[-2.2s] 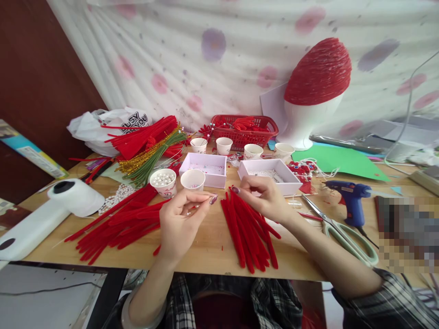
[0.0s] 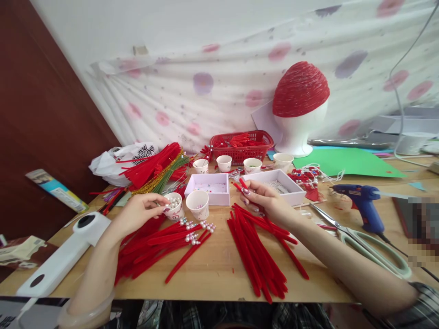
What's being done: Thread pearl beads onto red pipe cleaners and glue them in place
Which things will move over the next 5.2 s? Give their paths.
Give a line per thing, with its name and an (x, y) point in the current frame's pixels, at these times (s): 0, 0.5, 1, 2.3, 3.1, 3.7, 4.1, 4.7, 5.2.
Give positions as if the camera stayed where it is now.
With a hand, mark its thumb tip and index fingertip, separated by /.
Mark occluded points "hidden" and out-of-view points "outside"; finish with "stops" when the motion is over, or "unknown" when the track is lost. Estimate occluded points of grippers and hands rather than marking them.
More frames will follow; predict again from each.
pair of red pipe cleaners: (261, 210) (262, 212) (203, 188) (224, 179) (230, 192) (226, 197) (205, 201) (215, 225) (215, 236)
white pearl bead: hidden hidden hidden hidden hidden hidden hidden (196, 232) (198, 245)
left hand: (170, 208)/(169, 206) (155, 197)/(149, 194) (174, 195)/(171, 192) (178, 199)/(179, 198) (169, 202)/(166, 203) unknown
right hand: (241, 191)/(243, 194) (242, 192)/(243, 195) (182, 207)/(186, 199) (192, 176)/(205, 179) (196, 161)/(198, 182) (194, 179)/(208, 177) (198, 209)/(206, 213) (206, 234)/(216, 233) (211, 249)/(218, 244)

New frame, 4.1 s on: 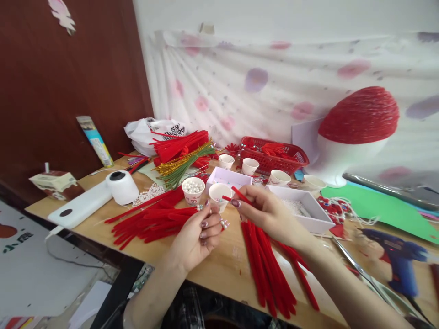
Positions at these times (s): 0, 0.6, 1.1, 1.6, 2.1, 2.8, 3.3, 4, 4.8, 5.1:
pair of red pipe cleaners: (241, 197) (242, 224) (240, 235) (241, 235) (240, 230) (236, 226) (241, 226) (248, 252) (241, 253) (242, 252)
white pearl bead: hidden (219, 223) (222, 237) (221, 239) (225, 234) (225, 224) (227, 231) (228, 241) (221, 241) (223, 239)
left hand: (209, 206)/(209, 213) (222, 209)/(212, 239) (230, 225)/(207, 247) (228, 225)/(205, 248) (225, 218)/(214, 240) (226, 214)/(213, 238) (230, 220)/(220, 241) (214, 218)/(217, 210) (218, 208)/(226, 221) (217, 209)/(222, 225)
right hand: (233, 203)/(238, 210) (232, 230)/(240, 232) (234, 245)/(242, 243) (233, 246)/(242, 246) (231, 238)/(237, 238) (229, 230)/(230, 237) (230, 230)/(231, 232) (229, 231)/(229, 239) (225, 232)/(227, 244) (226, 233)/(230, 244)

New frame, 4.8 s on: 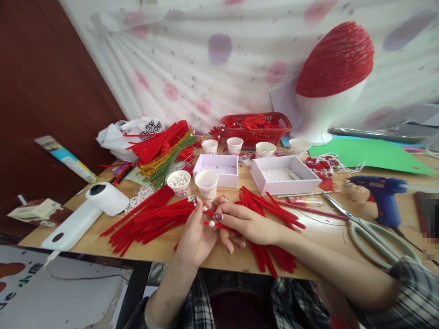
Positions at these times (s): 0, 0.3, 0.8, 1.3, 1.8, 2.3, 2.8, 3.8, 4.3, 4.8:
pair of red pipe cleaners: (232, 230) (232, 229) (231, 231) (232, 228) (244, 200) (249, 196) (249, 199) (246, 186) (244, 190) (245, 190)
left hand: (204, 194)/(212, 205) (204, 195)/(209, 209) (209, 201)/(212, 208) (216, 205)/(218, 203) (171, 179)/(180, 178) (207, 193)/(206, 195) (207, 182)/(206, 189) (222, 184)/(223, 190) (229, 202)/(231, 213) (234, 200)/(238, 212)
right hand: (213, 215)/(218, 225) (214, 216)/(220, 225) (214, 216)/(218, 225) (215, 211)/(215, 221) (230, 185)/(228, 190) (235, 183)/(232, 186) (234, 182)/(231, 188) (230, 181)/(236, 192) (236, 186)/(236, 205) unknown

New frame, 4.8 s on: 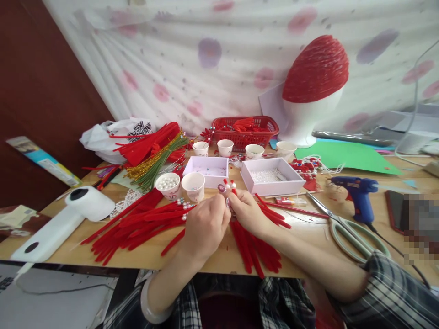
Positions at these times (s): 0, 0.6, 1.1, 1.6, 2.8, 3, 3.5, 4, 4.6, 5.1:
pair of red pipe cleaners: (233, 192) (233, 191) (247, 232) stops
scissors with pale green handles: (340, 224) (340, 224) (340, 224) (340, 224) (340, 224) (345, 229) (344, 225) (289, 211) (232, 228) (225, 224)
left hand: (222, 202)/(226, 214) (221, 199)/(226, 207) (201, 192)/(199, 215) (211, 206)/(214, 208) unknown

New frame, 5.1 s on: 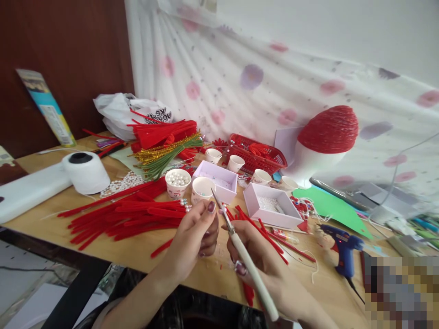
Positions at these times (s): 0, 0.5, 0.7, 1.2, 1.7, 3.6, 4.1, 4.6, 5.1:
pair of red pipe cleaners: (247, 288) (247, 288) (247, 288) (247, 288) (247, 288) (247, 288) (251, 260) (274, 291) (227, 249)
scissors with pale green handles: (237, 242) (231, 217) (231, 209) (246, 195) (238, 190) hidden (309, 253) stops
left hand: (220, 203)/(214, 220) (219, 189)/(208, 198) (214, 183)/(196, 194) (222, 177)/(203, 179) (220, 172)/(203, 176) (214, 176)/(213, 177) (225, 188)/(204, 207) (221, 194)/(209, 209) (252, 221)/(250, 219)
right hand: (232, 265)/(226, 233) (240, 218)/(224, 227) (234, 212)/(218, 215) (232, 181)/(216, 209) (224, 173)/(211, 197) unknown

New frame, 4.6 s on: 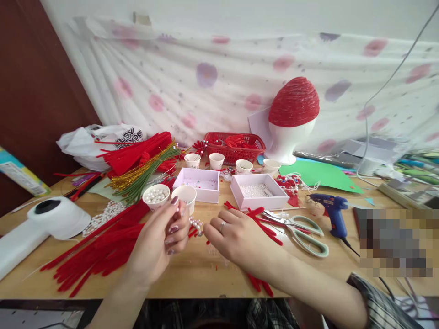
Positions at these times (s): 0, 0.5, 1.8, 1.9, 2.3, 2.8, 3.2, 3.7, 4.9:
pair of red pipe cleaners: (254, 279) (201, 254) (224, 227) (231, 221) (239, 200) (233, 208) (232, 217) (232, 216) (237, 226)
left hand: (187, 200)/(179, 218) (221, 217)/(223, 216) (185, 183)/(175, 203) (192, 194)/(192, 200) (206, 213)/(211, 205) (207, 211)/(210, 209) (218, 208)/(209, 218) (217, 208)/(210, 218) (192, 199)/(194, 222)
right hand: (213, 231)/(213, 237) (214, 250)/(211, 249) (230, 208)/(227, 211) (231, 194)/(232, 200) (231, 196)/(230, 196) (224, 209)/(227, 213) (221, 220)/(229, 222) (220, 221)/(229, 222) (225, 209)/(219, 225)

